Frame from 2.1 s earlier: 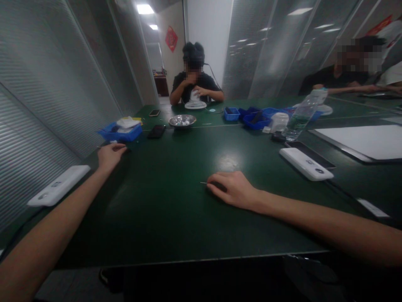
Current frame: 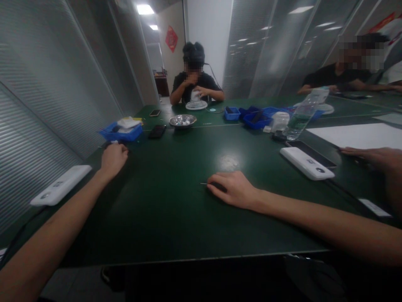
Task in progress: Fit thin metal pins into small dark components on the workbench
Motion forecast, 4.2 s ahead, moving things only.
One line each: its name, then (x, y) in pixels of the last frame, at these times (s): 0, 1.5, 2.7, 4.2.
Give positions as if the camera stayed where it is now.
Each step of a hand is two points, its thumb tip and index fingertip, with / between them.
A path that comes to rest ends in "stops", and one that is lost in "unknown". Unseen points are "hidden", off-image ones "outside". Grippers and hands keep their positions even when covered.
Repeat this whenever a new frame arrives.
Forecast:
small black component with green insert: hidden (197, 187) (197, 186) (129, 151)
left hand: (128, 151)/(127, 153) (195, 190)/(198, 187) (195, 190)/(200, 185) (127, 153)/(128, 150)

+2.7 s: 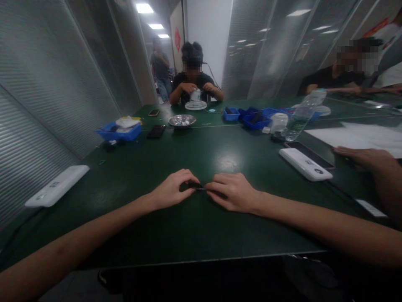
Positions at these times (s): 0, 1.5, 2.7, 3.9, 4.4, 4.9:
small black component with green insert: (197, 187) (127, 151) (122, 152) stops
left hand: (195, 191)/(200, 186) (126, 153)/(126, 150) (118, 149)/(115, 149) (124, 150)/(121, 151) (121, 151)/(120, 148) (121, 151)/(120, 148)

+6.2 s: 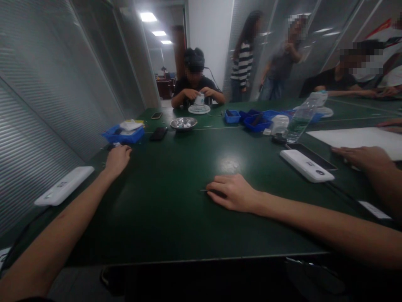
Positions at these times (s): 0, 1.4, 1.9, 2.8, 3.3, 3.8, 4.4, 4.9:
thin metal pin tool with dark handle: (209, 191) (208, 191) (208, 189) (208, 187) (208, 187) (205, 189) (207, 182) (207, 182)
small black component with green insert: (131, 151) (132, 152) (181, 168) (197, 186) (196, 187) (199, 189) (199, 184) (196, 181)
left hand: (131, 152)/(132, 151) (128, 155)/(133, 152) (175, 171)/(181, 165) (194, 189)/(202, 176) (194, 186)/(202, 177) (197, 192)/(205, 180) (199, 190)/(206, 178) (194, 185)/(202, 177)
right hand: (212, 195)/(209, 191) (212, 196)/(209, 192) (212, 193)/(209, 189) (213, 192)/(209, 188) (213, 192)/(209, 187) (210, 194)/(207, 189) (210, 185)/(207, 182) (211, 183)/(208, 184)

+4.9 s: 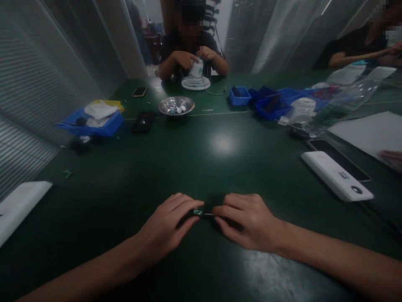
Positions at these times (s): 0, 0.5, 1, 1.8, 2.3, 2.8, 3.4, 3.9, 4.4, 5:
thin metal pin tool with dark handle: (214, 216) (214, 215) (213, 211) (221, 196) (227, 172) (230, 172) (231, 171) (230, 173) (228, 173) (215, 208)
small black component with green insert: (197, 212) (198, 214) (199, 210) (135, 163) (122, 166) (120, 168) (123, 165) (127, 164) (129, 166) (194, 205)
left hand: (194, 218)/(205, 207) (196, 219)/(206, 211) (196, 216)/(206, 204) (130, 165)/(135, 161) (112, 168)/(117, 163) (107, 167)/(107, 164) (120, 164)/(119, 162) (120, 166)/(122, 164) (126, 169)/(127, 166) (195, 209)/(201, 204)
right hand: (220, 220)/(214, 216) (222, 219)/(214, 216) (222, 216)/(212, 210) (228, 200)/(218, 193) (234, 178)/(227, 171) (235, 177)/(229, 171) (236, 176)/(231, 170) (235, 177)/(230, 172) (233, 179)/(227, 173) (220, 213)/(215, 208)

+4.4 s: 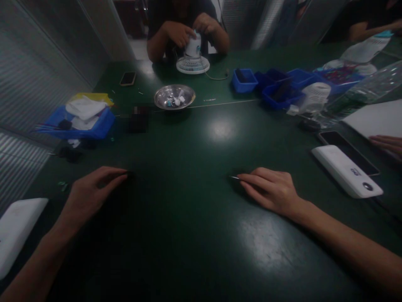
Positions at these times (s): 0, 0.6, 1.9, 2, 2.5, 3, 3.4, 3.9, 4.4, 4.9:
thin metal pin tool with dark handle: (239, 179) (228, 217) (226, 218) (228, 210) (233, 196) (235, 195) (236, 194) (230, 187) stops
small black component with green insert: (130, 174) (206, 216) (214, 222) (211, 222) (211, 222) (202, 220) (125, 178) (120, 180) (119, 181) (123, 176)
left hand: (127, 179)/(127, 174) (208, 221)/(214, 215) (214, 231)/(222, 211) (210, 229)/(218, 203) (206, 228)/(210, 212) (194, 224)/(202, 216) (120, 188)/(120, 177) (105, 183)/(110, 180) (103, 178)/(104, 179) (117, 178)/(115, 173)
right hand: (245, 185)/(238, 179) (235, 224)/(228, 216) (234, 226)/(226, 218) (236, 217)/(229, 210) (240, 203)/(234, 196) (242, 202)/(236, 194) (242, 200)/(235, 193) (235, 194)/(230, 188) (233, 191)/(228, 185) (234, 190)/(229, 183)

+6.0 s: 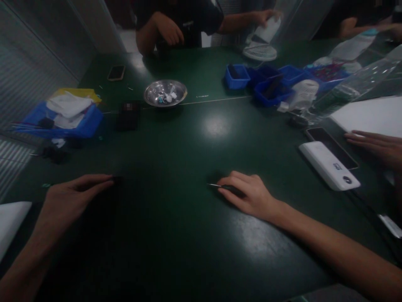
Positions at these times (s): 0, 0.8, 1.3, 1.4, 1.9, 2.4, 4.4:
thin metal pin tool with dark handle: (222, 187) (223, 207) (232, 211) (230, 210) (231, 210) (228, 214) (237, 192)
small black component with green insert: (117, 180) (116, 181) (117, 180) (116, 180) (208, 211) (214, 215) hidden
left hand: (110, 180)/(107, 178) (113, 196)/(111, 177) (112, 188)/(109, 183) (108, 186)/(107, 182) (209, 217)/(215, 204) (215, 220)/(221, 212) unknown
right hand: (223, 192)/(218, 186) (227, 212)/(220, 206) (237, 216)/(229, 211) (235, 216)/(227, 210) (238, 215)/(228, 209) (236, 218)/(226, 213) (244, 195)/(234, 191)

